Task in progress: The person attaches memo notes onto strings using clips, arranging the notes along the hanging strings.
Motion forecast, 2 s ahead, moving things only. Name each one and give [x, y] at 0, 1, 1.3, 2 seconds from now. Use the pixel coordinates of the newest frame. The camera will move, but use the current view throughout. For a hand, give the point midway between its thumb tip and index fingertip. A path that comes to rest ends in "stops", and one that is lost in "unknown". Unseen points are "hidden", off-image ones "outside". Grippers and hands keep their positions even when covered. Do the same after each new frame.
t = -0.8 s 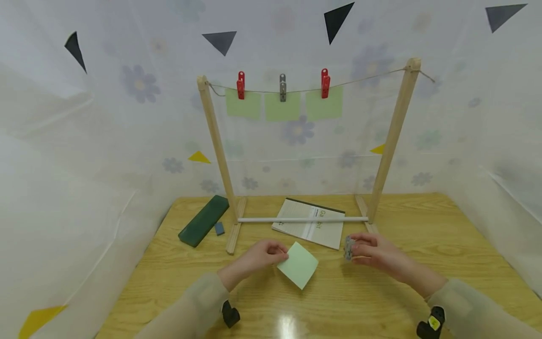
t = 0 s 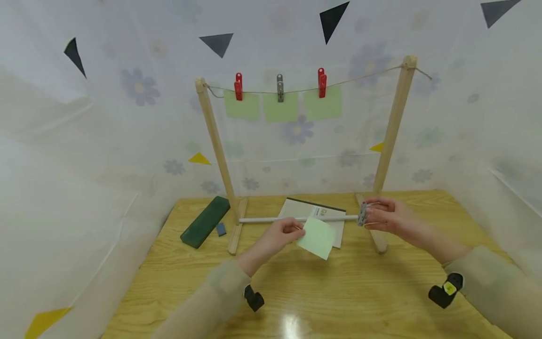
light green memo note: [318, 237] [346, 179] [353, 156] [363, 118]
gray clothespin clip: [362, 214] [386, 131] [390, 102] [393, 54]
left hand: [307, 232] [334, 177] [340, 156] [349, 119]
right hand: [368, 207] [397, 128] [402, 97] [402, 45]

